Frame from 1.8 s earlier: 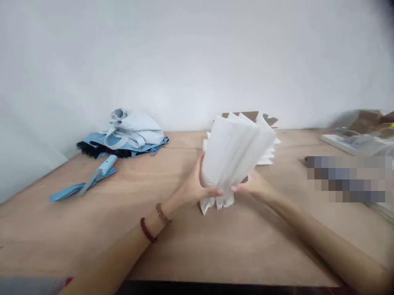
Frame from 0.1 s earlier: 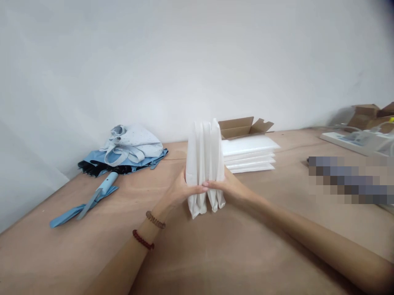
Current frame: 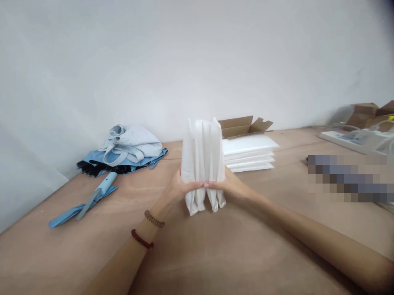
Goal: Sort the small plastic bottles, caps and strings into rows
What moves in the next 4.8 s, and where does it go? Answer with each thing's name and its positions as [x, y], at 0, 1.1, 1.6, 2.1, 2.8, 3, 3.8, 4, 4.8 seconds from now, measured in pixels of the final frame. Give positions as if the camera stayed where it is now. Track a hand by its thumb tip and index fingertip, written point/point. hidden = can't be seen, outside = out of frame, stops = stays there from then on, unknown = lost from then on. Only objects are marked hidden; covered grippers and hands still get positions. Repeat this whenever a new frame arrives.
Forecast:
stack of white bubble mailers: [204, 165] [192, 148] [197, 163] [193, 154] [197, 153] [194, 151] stops
left hand: [205, 183]/[199, 165] [182, 162]/[181, 156] [195, 171]/[189, 157] [190, 170]/[185, 159] [206, 183]/[197, 160] [201, 177]/[193, 160] [202, 175]/[193, 157] [207, 182]/[198, 154] [198, 180]/[190, 153]
right hand: [205, 185]/[203, 162] [205, 164]/[209, 145] [202, 173]/[205, 147] [205, 175]/[204, 153] [199, 175]/[203, 149] [200, 174]/[201, 151] [203, 173]/[202, 152] [199, 174]/[197, 151] [204, 170]/[200, 148]

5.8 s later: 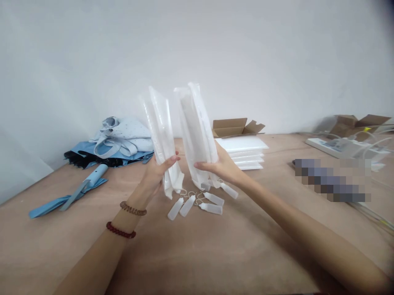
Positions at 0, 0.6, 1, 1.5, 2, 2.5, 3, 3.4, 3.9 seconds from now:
stack of white bubble mailers: [182, 139] [183, 145] [190, 152] [183, 153] [185, 155] [189, 164] [191, 167] [198, 154] [165, 148]
right hand: [197, 164]/[197, 141] [203, 149]/[200, 141] [190, 165]/[188, 151] [196, 154]/[194, 152] [198, 151]/[200, 153] [197, 159]/[199, 153] [195, 160]/[194, 160] [207, 144]/[205, 147] [201, 157]/[209, 137]

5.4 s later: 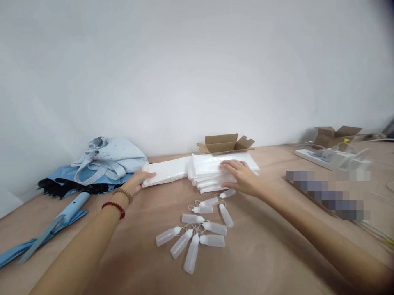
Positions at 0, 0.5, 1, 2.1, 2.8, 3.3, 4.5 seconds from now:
stack of white bubble mailers: [222, 171] [224, 175] [227, 176] [201, 172] [200, 170] [203, 176] [196, 164]
left hand: [158, 174]/[155, 169] [168, 170]/[162, 164] [225, 184]/[215, 160] unknown
right hand: [222, 184]/[219, 168] [245, 172]/[245, 158] unknown

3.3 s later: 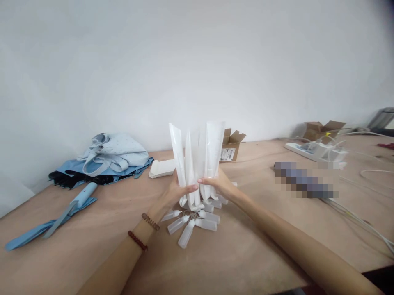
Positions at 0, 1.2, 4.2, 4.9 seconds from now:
stack of white bubble mailers: [197, 162] [191, 153] [198, 161] [194, 156]
right hand: [198, 180]/[198, 159] [210, 163]/[212, 151] [196, 196]/[195, 166] [201, 178]/[206, 156]

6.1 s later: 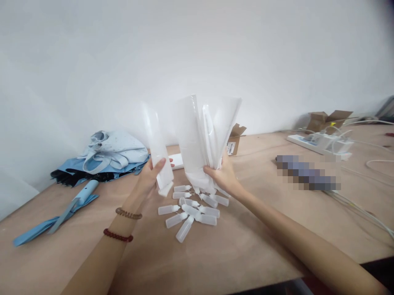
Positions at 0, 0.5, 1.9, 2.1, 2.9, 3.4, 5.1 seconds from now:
stack of white bubble mailers: [199, 144] [197, 145] [211, 147] [205, 148] [181, 140] [176, 136] [172, 137]
left hand: [166, 157]/[167, 156] [175, 164]/[167, 156] [211, 167]/[191, 141] [208, 165]/[197, 142] [188, 151]/[180, 132] [180, 146]/[178, 135] [183, 143]/[184, 137]
right hand: [207, 167]/[212, 148] [207, 168]/[211, 146] [206, 159]/[207, 143] [207, 155]/[200, 143] [181, 141]/[182, 134] [184, 145]/[189, 135] unknown

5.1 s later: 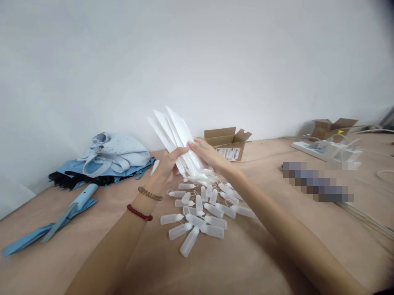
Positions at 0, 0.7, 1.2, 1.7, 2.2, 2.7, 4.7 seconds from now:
stack of white bubble mailers: [177, 141] [192, 164] [201, 148] [203, 140] [212, 136] [182, 157] [182, 170]
left hand: [189, 147]/[190, 141] [189, 172]/[196, 157] [173, 150]/[178, 151] [183, 164]/[184, 154] [189, 168]/[190, 156] [160, 165]/[157, 155] [137, 164]/[156, 165]

